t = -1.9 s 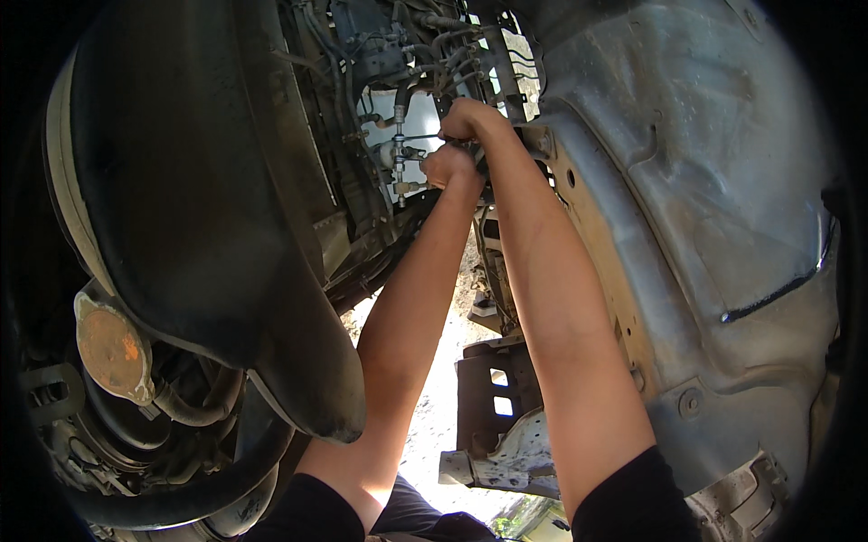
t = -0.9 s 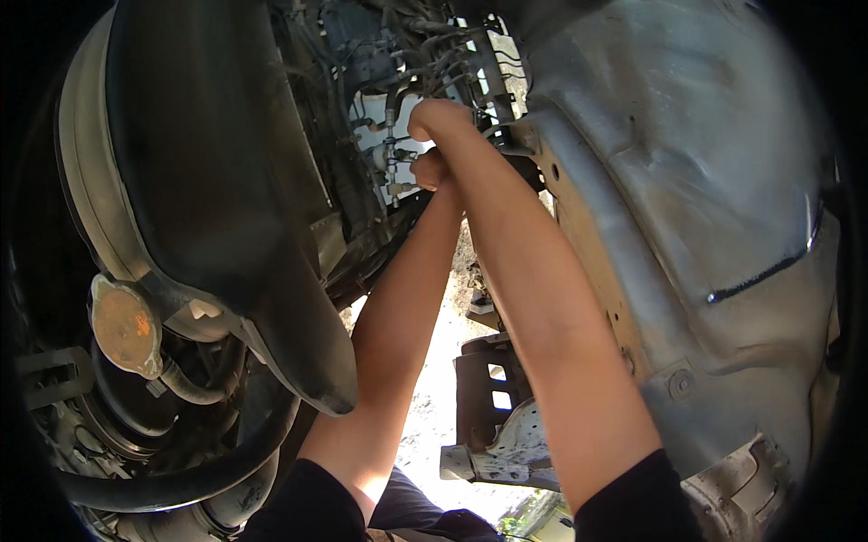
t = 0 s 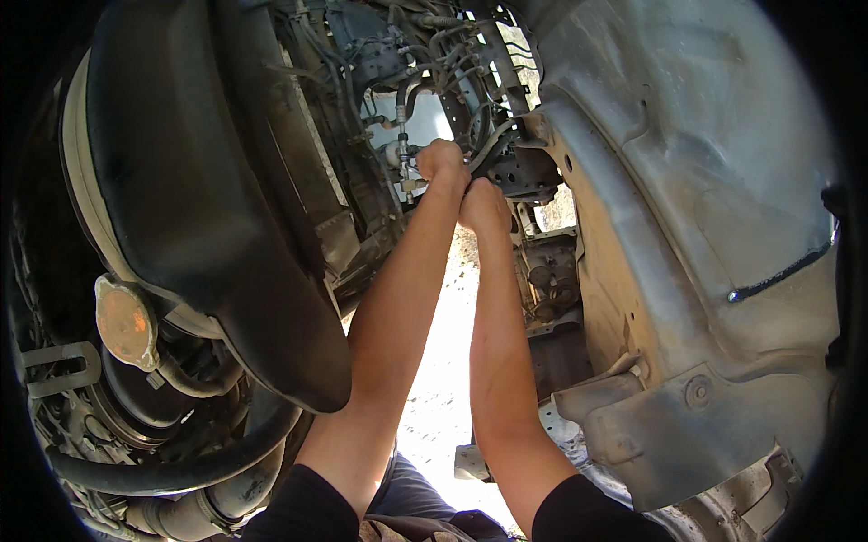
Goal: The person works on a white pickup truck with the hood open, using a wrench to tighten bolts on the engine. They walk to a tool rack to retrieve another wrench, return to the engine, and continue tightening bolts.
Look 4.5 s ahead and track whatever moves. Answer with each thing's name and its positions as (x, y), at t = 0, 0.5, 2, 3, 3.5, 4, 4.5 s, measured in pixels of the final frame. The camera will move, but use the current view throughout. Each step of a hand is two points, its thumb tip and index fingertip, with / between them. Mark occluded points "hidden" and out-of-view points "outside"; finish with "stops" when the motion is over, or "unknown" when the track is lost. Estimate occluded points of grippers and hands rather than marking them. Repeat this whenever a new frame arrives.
silver combination wrench: (438, 155) (458, 155) (457, 160) (463, 166) (462, 172) (460, 172) (442, 232)
silver combination wrench: hidden hidden hidden hidden (470, 182) (471, 200) (464, 266)
left hand: (450, 153)/(448, 154) (440, 142)/(444, 140) (438, 151)/(445, 146) (440, 153)/(445, 149) (439, 155)/(442, 152) (443, 162)/(448, 158) (445, 248)/(439, 254)
right hand: (460, 199)/(468, 197) (452, 186)/(458, 180) (451, 189)/(459, 188) (457, 191)/(463, 184) (470, 192)/(469, 183) (467, 208)/(478, 207) (453, 293)/(452, 296)

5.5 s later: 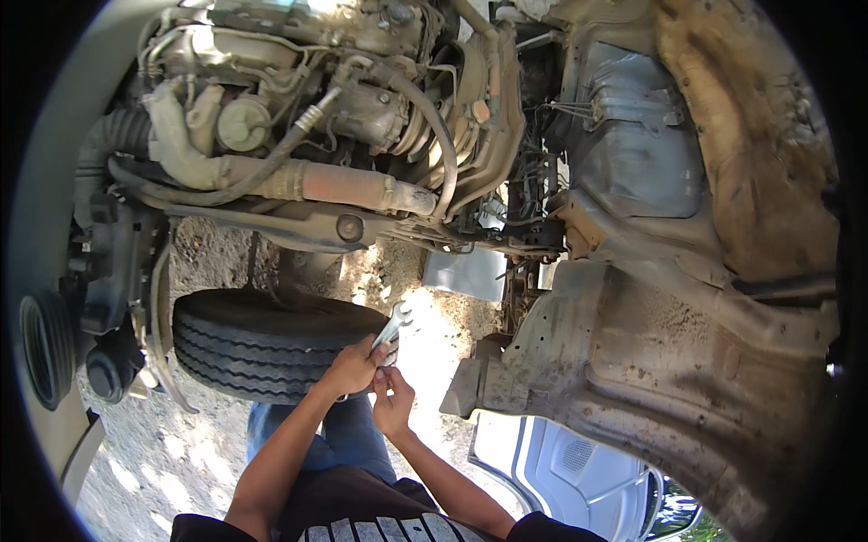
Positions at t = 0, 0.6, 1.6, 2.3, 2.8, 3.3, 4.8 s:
silver combination wrench: (388, 329) (310, 389) (199, 441) hidden hidden hidden (537, 526)
silver combination wrench: (391, 341) (313, 392) hidden hidden hidden hidden (536, 527)
left hand: (386, 346)/(375, 351) (297, 426)/(289, 412) (203, 471)/(196, 476) (177, 488)/(171, 490) (276, 509)/(268, 510) (312, 532)/(304, 532) (554, 539)/(554, 535)
right hand: (380, 371)/(376, 375) (369, 447)/(371, 440) (397, 539)/(392, 541) unknown

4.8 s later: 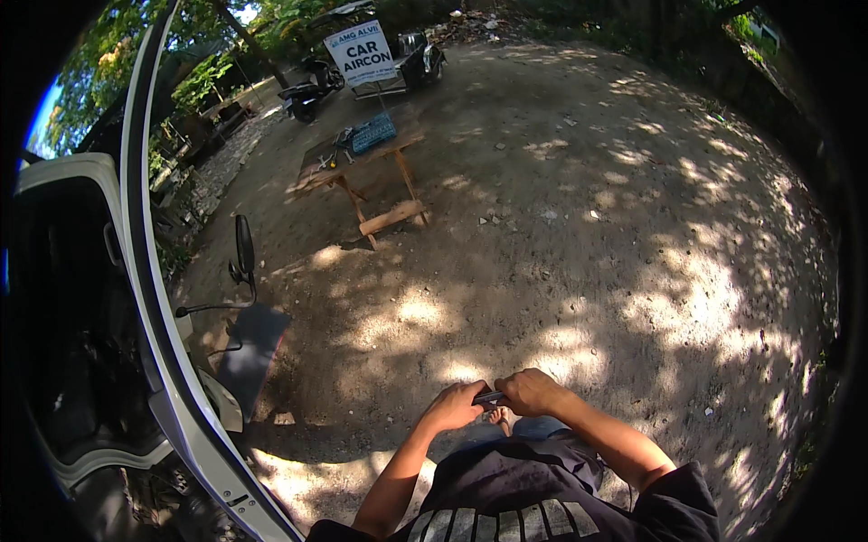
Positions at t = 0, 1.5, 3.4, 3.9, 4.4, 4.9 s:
silver combination wrench: (488, 397) (388, 146) (379, 136) stops
silver combination wrench: (488, 401) (392, 151) (377, 137) stops
left hand: (483, 405)/(483, 393) (348, 253)/(351, 258) (400, 270)/(404, 276) (383, 258)/(387, 260) (367, 250)/(368, 253) (373, 234)/(373, 240)
right hand: (504, 402)/(509, 393) (405, 154)/(408, 155) unknown

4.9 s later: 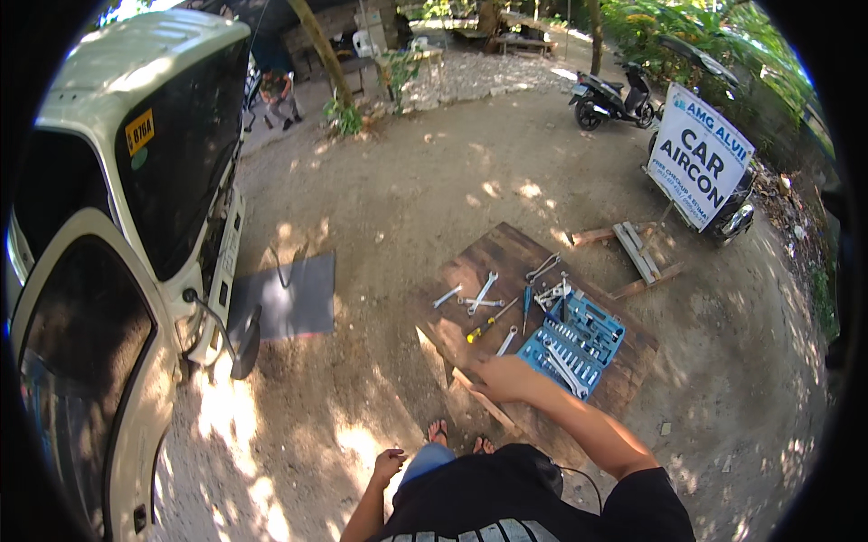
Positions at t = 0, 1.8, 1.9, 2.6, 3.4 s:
left hand: (405, 457)/(402, 454) (308, 296)/(309, 302) (307, 295)/(308, 300) (342, 194)/(344, 198) (372, 139)/(372, 144)
right hand: (481, 387)/(485, 375) (353, 274)/(372, 287) (356, 271)/(373, 285) (393, 199)/(398, 215) (422, 101)/(426, 103)

